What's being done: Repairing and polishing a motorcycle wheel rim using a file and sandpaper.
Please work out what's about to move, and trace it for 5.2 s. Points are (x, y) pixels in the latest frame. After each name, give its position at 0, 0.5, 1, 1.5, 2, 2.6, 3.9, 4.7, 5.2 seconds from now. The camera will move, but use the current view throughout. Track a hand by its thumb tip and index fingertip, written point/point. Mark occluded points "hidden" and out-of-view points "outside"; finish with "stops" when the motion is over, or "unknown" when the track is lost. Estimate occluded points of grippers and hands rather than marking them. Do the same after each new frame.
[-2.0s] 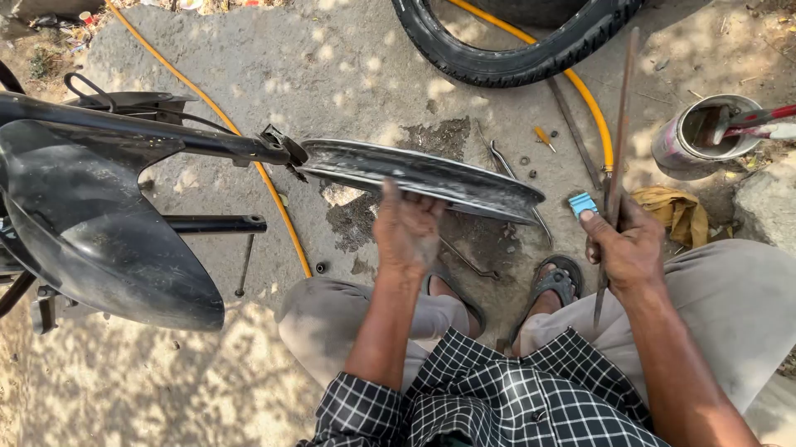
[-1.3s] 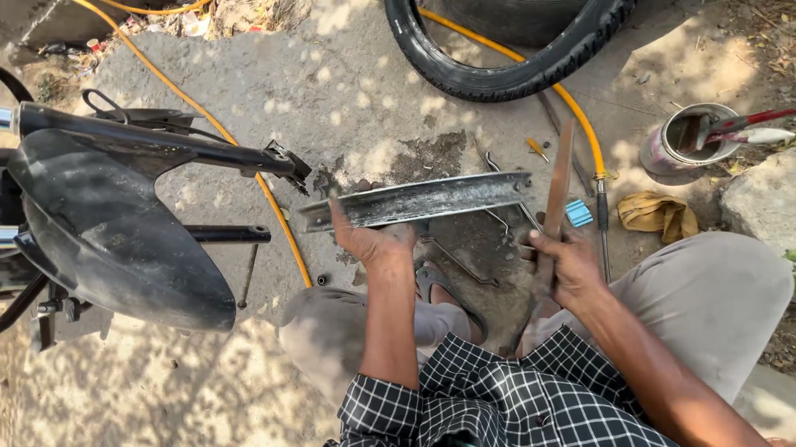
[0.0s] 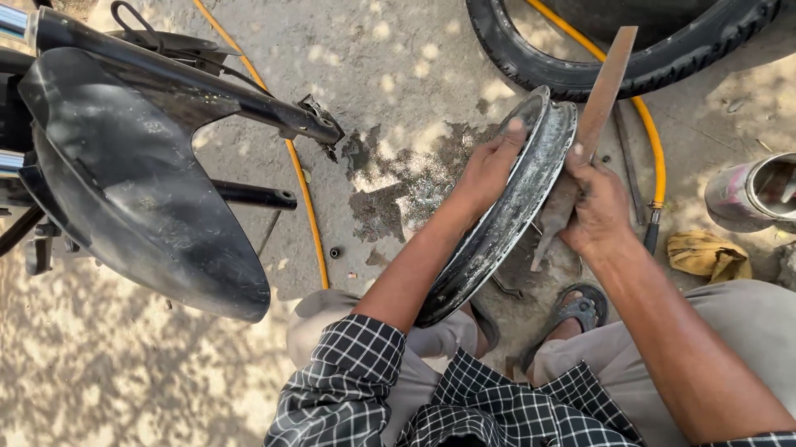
metal motorcycle wheel rim: (510, 209) (505, 196) (506, 220) (479, 218) (477, 192) (484, 185) (479, 189) (486, 187) (493, 195)
long rusty flat file: (587, 143) (579, 134) (560, 158) (570, 157) (595, 243) (520, 249) (543, 289) (491, 198) (525, 238)
left hand: (513, 124)/(533, 149) (505, 170)/(542, 171) (436, 163)/(472, 164) (439, 159)/(485, 155) (449, 161)/(490, 156) (453, 179)/(490, 181) (442, 165)/(479, 162) (456, 174)/(495, 182) (464, 189)/(499, 201)
right hand: (576, 144)/(554, 142) (562, 170)/(554, 153) (575, 225)/(564, 199) (578, 258)/(565, 229) (598, 301)/(591, 292) (543, 327)/(553, 260) (584, 378)/(574, 316) (544, 282)/(524, 217) (575, 332)/(555, 250)

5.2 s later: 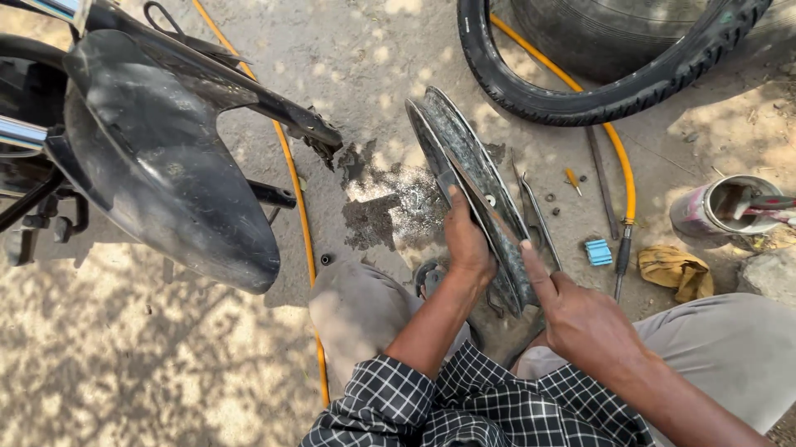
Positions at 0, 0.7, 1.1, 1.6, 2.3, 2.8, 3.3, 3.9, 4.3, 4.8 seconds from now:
metal motorcycle wheel rim: (478, 196) (470, 200) (471, 193) (476, 192) (491, 213) (492, 217) (473, 227) (451, 193) (447, 190) (451, 185)
long rusty flat file: (507, 233) (522, 284) (476, 203) (477, 189) (532, 283) (548, 298) (500, 271) (514, 291) (508, 277) (507, 281)
left hand: (452, 191)/(483, 202) (424, 160)/(453, 166) (441, 173)/(464, 182) (452, 183)/(475, 190) (450, 180)/(472, 176) (451, 177)/(475, 177) (409, 173)/(431, 166) (399, 155)/(428, 152) (393, 150)/(430, 147) (396, 148)/(430, 143)
right hand: (556, 319)/(534, 242) (550, 356)/(544, 287) (524, 285)/(508, 216) (528, 270)/(504, 199) (576, 367)/(554, 295) (586, 378)/(562, 305) (556, 347)/(528, 278) (544, 327)/(523, 324) (536, 296)/(518, 316) (531, 309)/(527, 322)

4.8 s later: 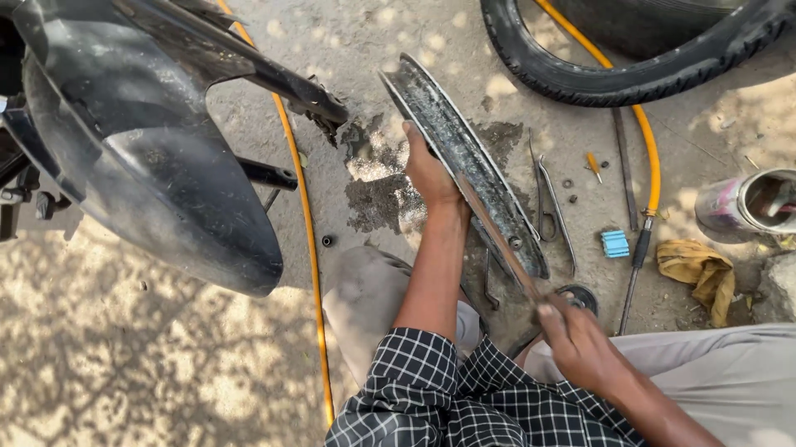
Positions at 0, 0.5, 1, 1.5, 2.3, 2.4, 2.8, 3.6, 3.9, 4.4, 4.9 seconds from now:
metal motorcycle wheel rim: (468, 168) (472, 171) (481, 174) (477, 181) (480, 174) (476, 173) (486, 174) (459, 152) (455, 147) (466, 139) (467, 136)
long rusty flat file: (520, 273) (532, 277) (533, 266) (525, 264) (507, 230) (505, 223) (517, 223) (521, 264) (531, 299) (538, 294) (531, 286)
left hand: (407, 123)/(446, 118) (408, 122)/(444, 129) (421, 130)/(459, 136) (430, 146)/(467, 156) (444, 154)/(476, 176) (442, 155)/(475, 172) (454, 151)/(486, 172) (412, 103)/(471, 101) (403, 109)/(454, 106) (416, 106)/(469, 102) (422, 103)/(478, 104)
right hand: (546, 307)/(538, 318) (557, 308)/(555, 303) (563, 306)/(562, 316) (549, 303)/(553, 292) (519, 254)/(522, 268) (525, 253)/(528, 266) (532, 250)/(537, 267) (537, 285)/(531, 287) (544, 318)/(541, 317) (544, 320)/(542, 305) (537, 313)/(539, 310)

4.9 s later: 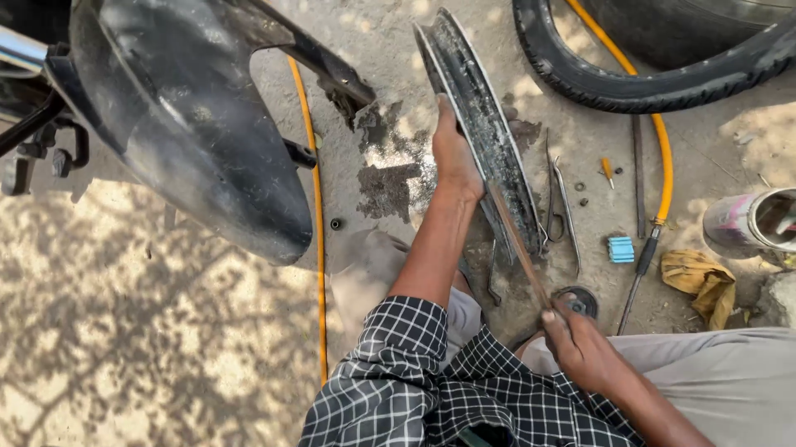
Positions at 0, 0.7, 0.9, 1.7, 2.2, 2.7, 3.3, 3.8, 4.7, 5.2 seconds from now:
metal motorcycle wheel rim: (483, 137) (473, 133) (484, 143) (484, 142) (485, 159) (497, 174) (498, 169) (491, 169) stops
long rusty flat file: (537, 288) (494, 198) (541, 287) (510, 208) (522, 230) (546, 304) (523, 240) (525, 245) (539, 268) (548, 273)
left hand: (440, 103)/(494, 106) (438, 111)/(491, 111) (452, 116)/(504, 114) (455, 128)/(502, 127) (459, 153)/(494, 153) (457, 124)/(491, 131) (465, 122)/(495, 129) (459, 129)/(487, 136) (468, 128)/(498, 141) (432, 86)/(477, 93)
right hand: (544, 314)/(544, 313) (508, 228)/(521, 219) (551, 307)/(556, 298) (524, 240)/(523, 240) (537, 252)/(530, 256) (560, 330)/(544, 345) (535, 263)/(535, 263) (535, 269)/(534, 275) (556, 293)/(550, 306) (564, 296)/(556, 300)

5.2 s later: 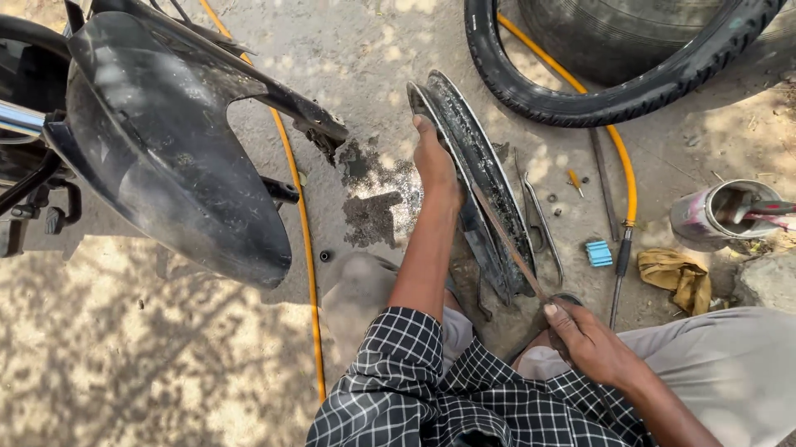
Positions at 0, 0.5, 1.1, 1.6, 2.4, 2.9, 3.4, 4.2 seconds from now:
metal motorcycle wheel rim: (475, 184) (472, 200) (455, 168) (453, 165) (458, 170) (455, 168) (455, 171) (474, 192)
long rusty flat file: (535, 286) (533, 298) (490, 249) (488, 229) (503, 256) (502, 273) (502, 272) (544, 315)
left hand: (415, 115)/(456, 120) (426, 116)/(463, 125) (411, 127)/(449, 137) (412, 132)/(450, 134) (424, 137)/(459, 145) (411, 129)/(450, 138) (407, 135)/(447, 142) (440, 169)/(470, 176)
right hand: (550, 307)/(544, 312) (550, 324)/(540, 331) (506, 267)/(502, 296) (501, 250)/(505, 260) (516, 282)/(523, 275) (518, 298)/(527, 287) (511, 294)/(519, 289) (550, 333)/(547, 354)

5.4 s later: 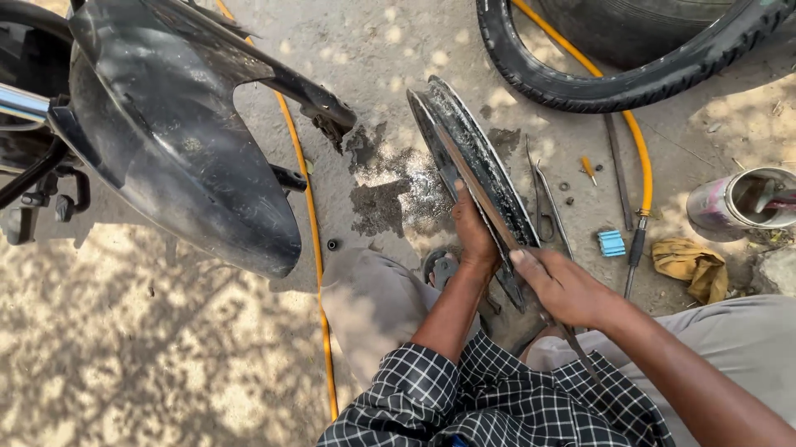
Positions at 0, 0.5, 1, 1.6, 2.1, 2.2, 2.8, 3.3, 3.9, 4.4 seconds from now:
metal motorcycle wheel rim: (478, 186) (479, 188) (474, 186) (459, 147) (468, 156) (468, 150) (457, 160) (460, 157) (451, 152) (459, 157)
long rusty flat file: (505, 233) (514, 249) (540, 282) (520, 258) (513, 265) (487, 219) (507, 260) (509, 264) (541, 305) (536, 303)
left hand: (456, 181)/(488, 199) (456, 189)/(485, 206) (392, 110)/(444, 103) (385, 120)/(428, 101) (429, 126)/(477, 127) (430, 132)/(478, 135) (409, 136)/(456, 127) (405, 132)/(457, 127) (396, 127)/(441, 125) (408, 128)/(449, 125)
right hand: (517, 255)/(524, 278) (522, 272)/(523, 278) (554, 305)/(551, 298) (534, 276)/(529, 294) (520, 289)/(524, 290) (497, 243)/(512, 235) (523, 282)/(530, 271) (526, 287)/(533, 274) (550, 322)/(544, 311) (551, 322)/(546, 320)

